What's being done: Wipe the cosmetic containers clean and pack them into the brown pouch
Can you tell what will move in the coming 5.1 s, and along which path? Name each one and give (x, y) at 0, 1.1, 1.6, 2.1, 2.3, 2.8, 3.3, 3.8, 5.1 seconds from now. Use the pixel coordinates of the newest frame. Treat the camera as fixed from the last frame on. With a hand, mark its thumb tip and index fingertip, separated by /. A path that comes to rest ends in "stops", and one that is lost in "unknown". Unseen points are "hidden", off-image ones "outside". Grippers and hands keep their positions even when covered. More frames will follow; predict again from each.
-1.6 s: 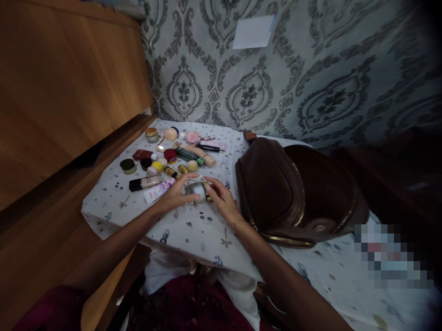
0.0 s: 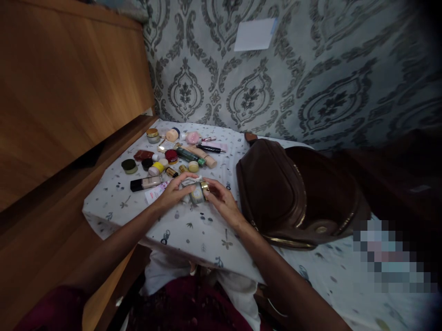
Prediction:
left hand: (196, 187)/(198, 179) (191, 181)/(198, 179) (190, 179)/(197, 177) (189, 181)/(197, 181) stops
right hand: (203, 191)/(202, 180) (203, 190)/(201, 183) (204, 189)/(203, 184) (201, 192)/(201, 187) (203, 189)/(202, 191) (200, 194)/(201, 188) stops

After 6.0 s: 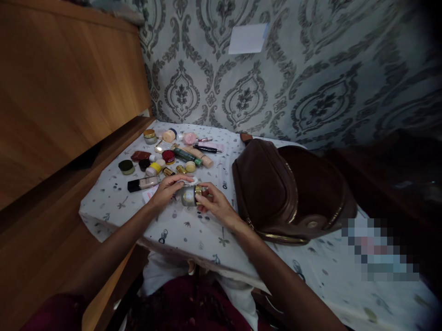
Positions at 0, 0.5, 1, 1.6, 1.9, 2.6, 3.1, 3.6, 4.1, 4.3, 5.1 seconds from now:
frosted glass jar with gold lid: (191, 196) (191, 196) (190, 194) (191, 193) (188, 193) (187, 193) (191, 194) (187, 195) (194, 191) (196, 188) (199, 183)
white wipe: (187, 184) (187, 183) (185, 181) (185, 181) (183, 180) (182, 181) (182, 185) (181, 184) (188, 187) (190, 187) (182, 193)
left hand: (186, 183)/(192, 182) (184, 184)/(191, 182) (182, 182)/(189, 179) (183, 183)/(189, 180) (181, 182)/(187, 178) (179, 183)/(186, 179) (180, 184)/(187, 181) (178, 184)/(185, 183) (182, 187)/(190, 191) (182, 187)/(190, 193) (181, 185)/(186, 177)
right hand: (195, 197)/(196, 186) (196, 196)/(197, 185) (193, 194)/(194, 185) (194, 201)/(196, 185) (187, 200)/(195, 190) (191, 197)/(191, 185) (189, 201)/(192, 189) (188, 206)/(192, 189) (191, 193)/(197, 189) (194, 189)/(199, 188) (198, 189)/(202, 181)

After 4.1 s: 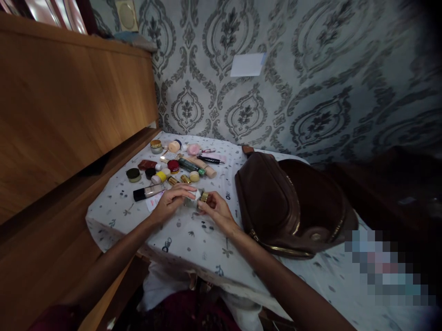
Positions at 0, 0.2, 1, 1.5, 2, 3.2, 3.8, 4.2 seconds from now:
frosted glass jar with gold lid: (199, 200) (201, 197) (204, 192) (203, 198) (345, 158) hidden (290, 189) hidden
white wipe: (193, 196) (196, 196) (187, 201) (181, 201) (190, 204) (188, 205) (190, 204) (191, 209)
left hand: (188, 196)/(196, 199) (188, 196)/(196, 202) (187, 194)/(191, 186) (189, 198)/(189, 196) (192, 207)/(192, 200) (193, 206)/(193, 199) (193, 205)/(191, 197) (198, 212)/(199, 204)
right hand: (196, 201)/(202, 198) (199, 198)/(203, 197) (203, 199)/(206, 190) (201, 210)/(207, 188) (338, 174)/(363, 149) (269, 183)/(265, 186) (293, 183)/(295, 180) (300, 154)/(295, 167)

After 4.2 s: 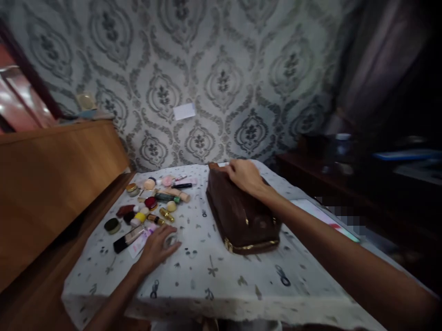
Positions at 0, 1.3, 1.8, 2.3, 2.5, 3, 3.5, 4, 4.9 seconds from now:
frosted glass jar with gold lid: (133, 190) (133, 190) (133, 190) (143, 191) (160, 218) (169, 232) (173, 230) (168, 230) (172, 233)
white wipe: (170, 240) hidden hidden (137, 188) (152, 218) (162, 229) (167, 222) (160, 237) (166, 232)
left hand: (176, 240)/(177, 232) (138, 186)/(129, 184) (136, 186)/(130, 185) (145, 186)/(144, 186) (162, 213)/(161, 204) (165, 240)/(169, 222) (175, 236)/(175, 220) (171, 236)/(158, 235) (171, 225)/(173, 226)
right hand: (227, 167)/(228, 176) (169, 229)/(169, 235) (170, 230)/(167, 235) (167, 229)/(169, 218) (162, 240)/(170, 209) (165, 244)/(167, 226) (170, 242)/(168, 226) stops

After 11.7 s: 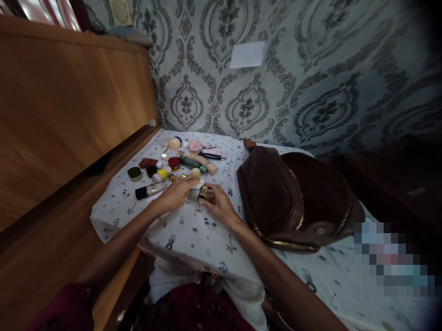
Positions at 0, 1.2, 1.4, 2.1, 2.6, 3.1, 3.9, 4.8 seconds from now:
frosted glass jar with gold lid: (198, 193) (189, 202) (191, 200) (195, 195) (188, 202) (205, 192) (196, 196) (196, 202)
white wipe: (196, 184) (178, 194) (175, 203) (177, 212) (173, 200) (192, 196) (182, 196) (180, 196)
left hand: (187, 189)/(203, 182) (184, 187)/(189, 184) (186, 186)/(192, 189) (190, 193)/(187, 212) (181, 186)/(183, 193) (189, 208)/(194, 193) (191, 199)/(191, 189) (185, 203)/(185, 196)
right hand: (199, 201)/(202, 185) (195, 210)/(194, 194) (197, 207)/(195, 191) (197, 205)/(197, 190) (194, 209)/(195, 194) (211, 184)/(209, 192) (195, 207)/(200, 188) (189, 213)/(194, 189)

